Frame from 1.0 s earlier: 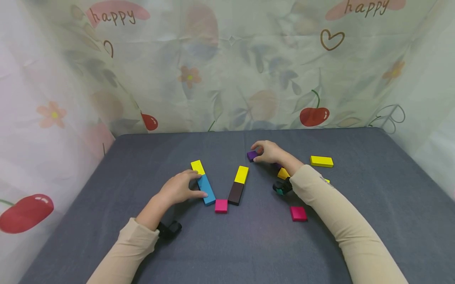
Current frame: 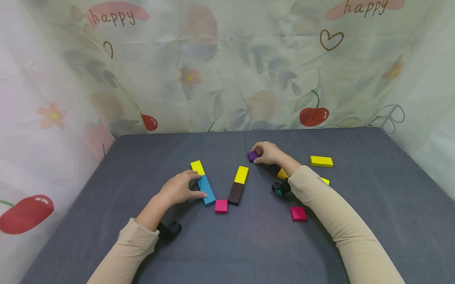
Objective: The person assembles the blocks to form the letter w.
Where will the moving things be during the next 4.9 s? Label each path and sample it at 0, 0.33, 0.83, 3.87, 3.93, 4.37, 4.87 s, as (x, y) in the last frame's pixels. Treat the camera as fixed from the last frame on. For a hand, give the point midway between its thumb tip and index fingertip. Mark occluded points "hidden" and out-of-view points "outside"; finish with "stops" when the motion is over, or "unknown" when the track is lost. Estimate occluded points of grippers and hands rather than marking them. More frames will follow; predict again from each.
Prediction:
right hand: (252, 156) (253, 156) (254, 158) (252, 164) (252, 164) (256, 161) (267, 159)

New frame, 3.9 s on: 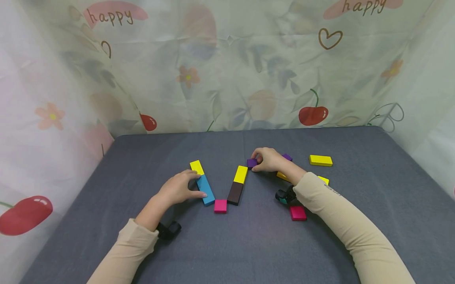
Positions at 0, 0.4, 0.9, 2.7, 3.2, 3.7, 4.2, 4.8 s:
long purple block: (286, 158) (286, 158) (286, 158) (281, 161) (281, 159) (280, 160) (272, 166) (267, 172)
right hand: (251, 164) (255, 160) (266, 158) (281, 161) (282, 158) (279, 161) (273, 166) (269, 173)

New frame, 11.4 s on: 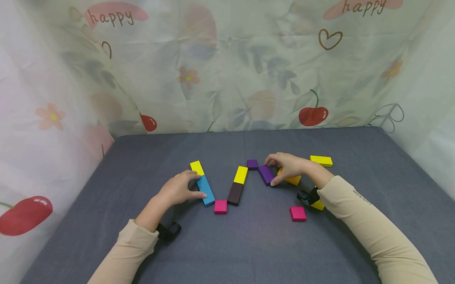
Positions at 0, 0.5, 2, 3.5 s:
long orange block: (291, 178) (291, 178) (289, 176) (285, 186)
right hand: (267, 173) (266, 172) (284, 175) (282, 183)

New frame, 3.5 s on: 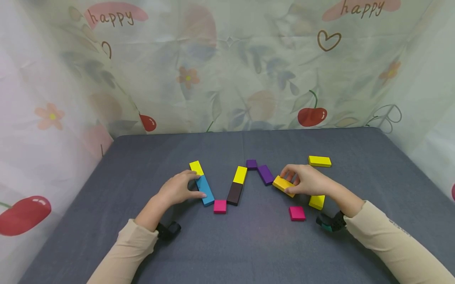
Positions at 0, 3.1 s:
long orange block: (284, 186) (276, 193)

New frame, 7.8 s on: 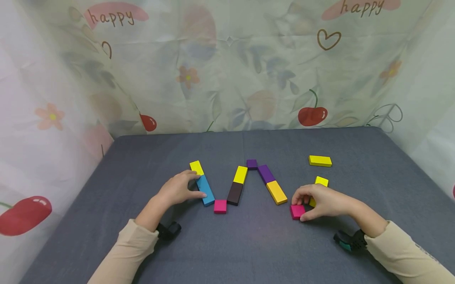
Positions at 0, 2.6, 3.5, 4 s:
right hand: (294, 210) (291, 203) (297, 197) (310, 189)

